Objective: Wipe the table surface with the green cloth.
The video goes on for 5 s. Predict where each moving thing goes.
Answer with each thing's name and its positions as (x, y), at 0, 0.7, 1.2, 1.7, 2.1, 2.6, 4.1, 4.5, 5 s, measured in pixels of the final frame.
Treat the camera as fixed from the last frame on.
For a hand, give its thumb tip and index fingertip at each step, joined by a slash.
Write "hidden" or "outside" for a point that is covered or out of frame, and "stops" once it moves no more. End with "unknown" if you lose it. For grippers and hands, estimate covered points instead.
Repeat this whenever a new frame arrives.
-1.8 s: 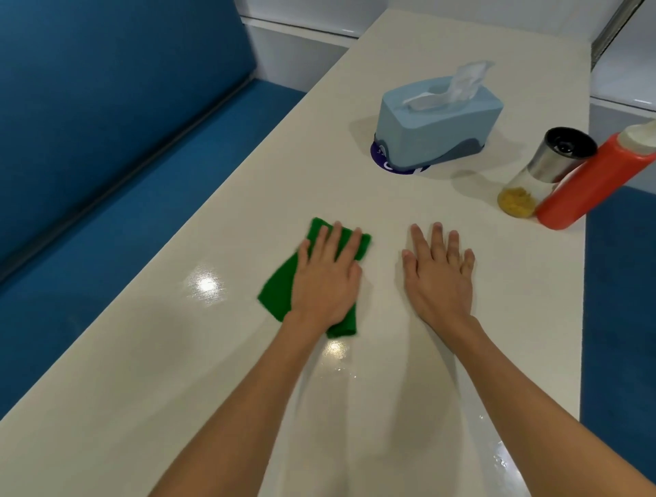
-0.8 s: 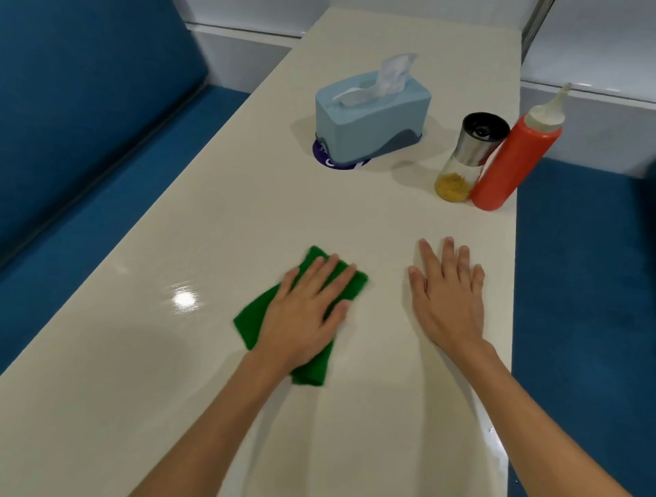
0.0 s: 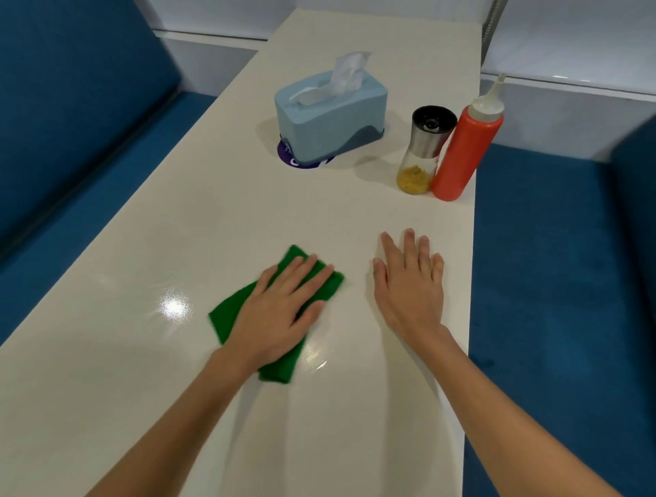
green cloth: (275, 314) (305, 302) (328, 267) (411, 266) (389, 333) (406, 261) (276, 245) (220, 341) (206, 258)
left hand: (318, 301)/(327, 266) (314, 267)/(315, 235) (260, 281)/(259, 252) (262, 284)/(262, 254) (262, 286)/(261, 255) (264, 286)/(263, 254) (123, 323)/(117, 292) (73, 331)/(74, 303) (65, 340)/(61, 308)
right hand: (383, 260)/(391, 233) (354, 244)/(371, 222) (295, 244)/(313, 215) (368, 249)/(375, 220) (348, 332)/(328, 303) (368, 242)/(366, 214) (237, 235)/(232, 210) (176, 353)/(153, 331) (161, 250)/(157, 224)

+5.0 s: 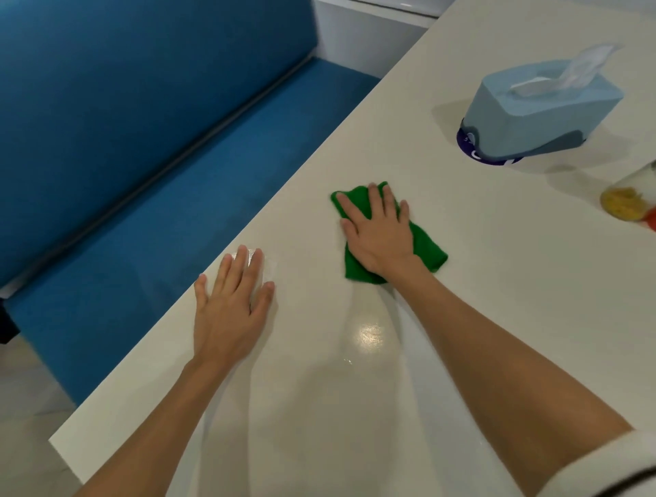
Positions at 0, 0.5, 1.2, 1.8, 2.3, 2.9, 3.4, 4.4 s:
green cloth: (383, 236) (403, 256) (356, 264) (301, 294) (288, 245) (309, 239) (265, 278) (227, 332)
left hand: (266, 282)/(257, 251) (263, 283)/(254, 250) (223, 304)/(216, 271) (223, 305)/(205, 272) (224, 305)/(205, 271) (223, 304)/(207, 271) (271, 232)/(229, 228) (273, 318)/(269, 274)
right hand: (346, 218)/(342, 191) (362, 247)/(347, 222) (315, 260)/(298, 237) (259, 296)/(242, 272) (246, 236)/(238, 213) (268, 230)/(262, 204) (313, 220)/(314, 196) (345, 240)/(351, 210)

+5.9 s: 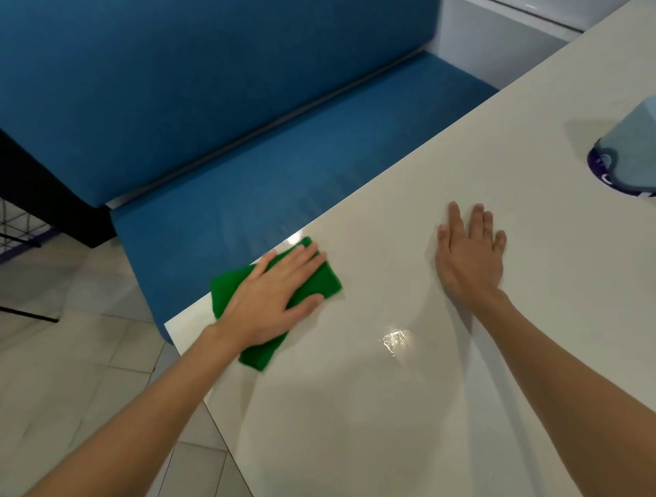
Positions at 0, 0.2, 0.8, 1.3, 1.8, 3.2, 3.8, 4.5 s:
green cloth: (272, 300) (306, 256) (232, 324) (293, 347) (285, 285) (304, 278) (387, 301) (501, 258)
left hand: (319, 295)/(322, 253) (348, 238)/(336, 205) (279, 313)/(279, 270) (337, 342)/(338, 297) (319, 257)/(301, 227) (346, 257)/(334, 224) (333, 272)/(337, 248) (340, 283)/(338, 247)
right hand: (448, 227)/(457, 203) (428, 229)/(439, 201) (394, 253)/(399, 225) (394, 253)/(399, 225) (490, 272)/(498, 245) (486, 283)/(492, 253) (374, 264)/(420, 246) (473, 232)/(515, 217)

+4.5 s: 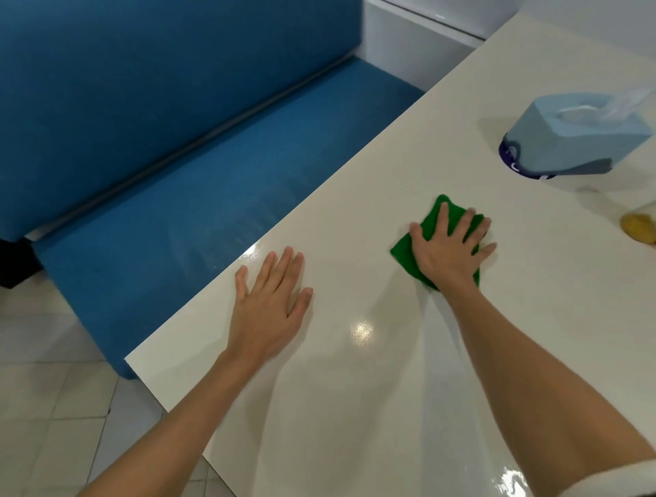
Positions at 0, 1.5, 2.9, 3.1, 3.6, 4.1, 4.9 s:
green cloth: (442, 244) (468, 301) (407, 340) (312, 450) (435, 324) (318, 471) (256, 387)
left hand: (304, 287)/(297, 253) (304, 288)/(296, 253) (256, 331)/(246, 292) (254, 329)/(247, 291) (201, 323)/(191, 294) (201, 325)/(192, 295) (160, 306)/(171, 328)
right hand: (416, 224)/(448, 207) (442, 285)/(434, 251) (377, 317)/(388, 283) (268, 440)/(267, 389) (401, 307)/(402, 273) (275, 486)/(253, 436) (214, 398)/(202, 355)

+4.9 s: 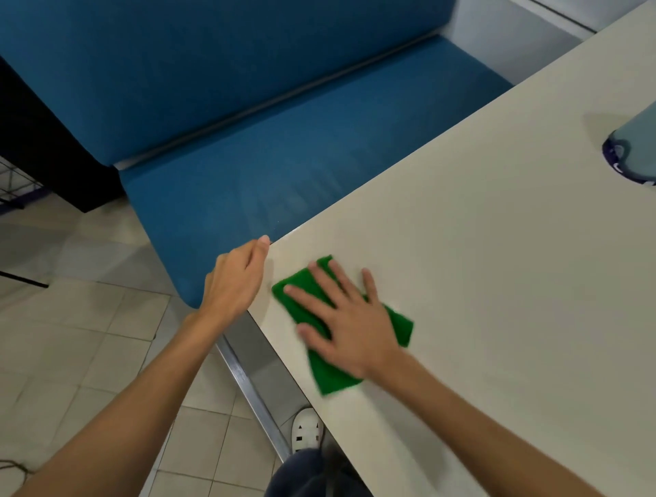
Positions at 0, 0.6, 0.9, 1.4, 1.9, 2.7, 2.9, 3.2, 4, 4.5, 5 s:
green cloth: (338, 324) (309, 279) (350, 264) (397, 281) (526, 180) (482, 210) (427, 317) (517, 297) outside (600, 371) outside
left hand: (263, 235)/(261, 259) (247, 215)/(259, 217) (285, 201)/(288, 215) (368, 184)/(363, 170) (375, 199)/(375, 174) (374, 199)/(372, 175) (375, 200)/(373, 176) (407, 210)/(412, 187) (541, 311)/(537, 283) stops
right hand: (301, 325)/(292, 286) (272, 270)/(276, 241) (313, 262)/(304, 230) (363, 274)/(353, 247) (504, 160)/(512, 142) (451, 190)/(460, 169) (389, 313)/(379, 279) (482, 291)/(470, 258) (624, 348)/(629, 317) (564, 343)/(569, 311) outside

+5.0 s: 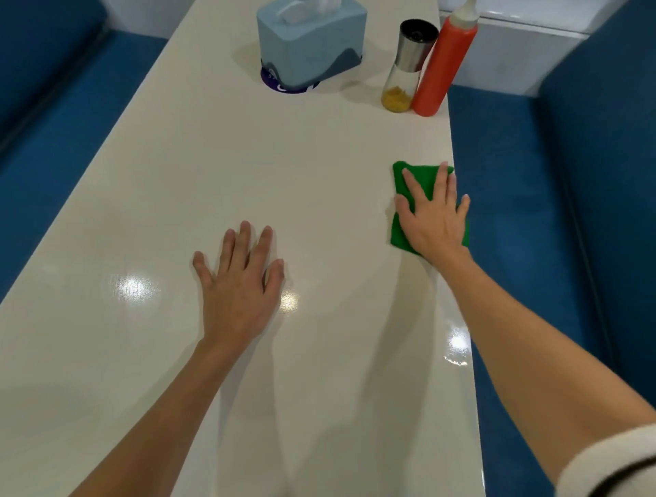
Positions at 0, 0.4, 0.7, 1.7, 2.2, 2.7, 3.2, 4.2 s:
green cloth: (428, 209) (382, 282) (430, 210) (407, 277) (433, 243) (440, 286) (372, 315) (404, 294)
left hand: (274, 264)/(264, 233) (274, 263)/(265, 232) (276, 263)/(266, 232) (311, 273)/(293, 239) (309, 270)/(294, 236) (244, 327)/(227, 290) (243, 330)/(226, 292) (208, 369)/(182, 328)
right hand: (401, 197)/(410, 172) (349, 282)/(336, 251) (403, 200)/(404, 174) (376, 274)/(374, 240) (409, 233)/(413, 203) (423, 281)/(410, 250) (338, 320)/(314, 295) (364, 288)/(351, 259)

